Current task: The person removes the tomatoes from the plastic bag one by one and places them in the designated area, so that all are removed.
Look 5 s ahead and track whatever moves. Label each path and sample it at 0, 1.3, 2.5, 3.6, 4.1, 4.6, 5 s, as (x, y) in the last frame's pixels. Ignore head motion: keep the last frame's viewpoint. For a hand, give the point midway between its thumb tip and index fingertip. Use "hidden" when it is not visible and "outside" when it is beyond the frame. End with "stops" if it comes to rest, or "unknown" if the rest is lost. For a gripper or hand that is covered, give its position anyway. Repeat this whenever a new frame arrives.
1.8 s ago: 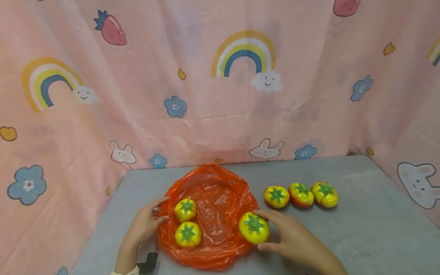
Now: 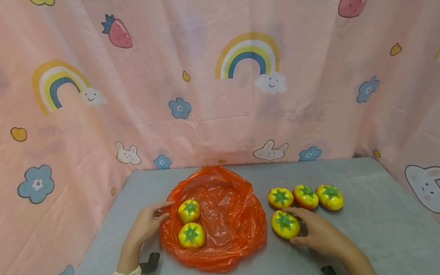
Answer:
yellow tomato with green top: (192, 236) (192, 236) (192, 236) (189, 237) (204, 226) (214, 220) (215, 223)
right hand: (290, 225) (294, 221) (218, 214) (195, 237) (208, 226) (218, 218) (219, 222)

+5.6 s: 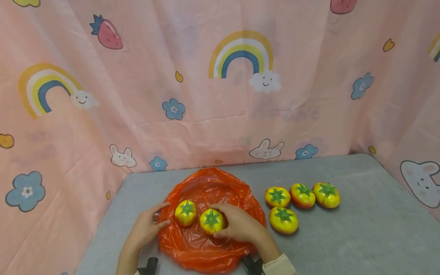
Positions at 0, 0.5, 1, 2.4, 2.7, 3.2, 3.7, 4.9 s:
yellow tomato with green top: (212, 222) (222, 217) (233, 225) (259, 224) (268, 218) (296, 210) (311, 211) (312, 219)
right hand: (217, 219) (227, 215) (237, 223) (263, 221) (272, 215) (300, 208) (315, 208) (318, 217)

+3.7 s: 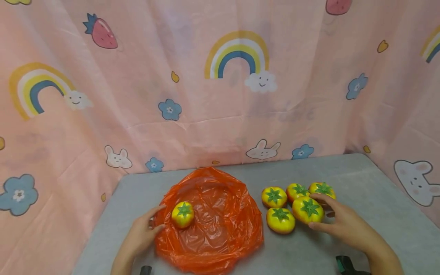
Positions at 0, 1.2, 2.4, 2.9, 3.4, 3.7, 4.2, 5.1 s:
yellow tomato with green top: (308, 211) (309, 219) stops
right hand: (312, 208) (314, 216) (223, 195) (201, 202) (193, 209) (192, 212) (192, 216) (189, 218)

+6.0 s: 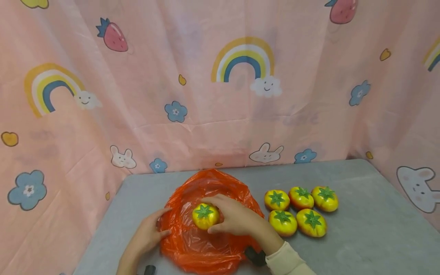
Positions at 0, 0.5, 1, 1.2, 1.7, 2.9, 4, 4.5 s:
yellow tomato with green top: (206, 216) (226, 229) (234, 240) (235, 240) (249, 232) (310, 210) (343, 220) (340, 221)
right hand: (209, 214) (230, 227) (237, 238) (238, 239) (252, 231) (315, 208) (346, 217) (342, 219)

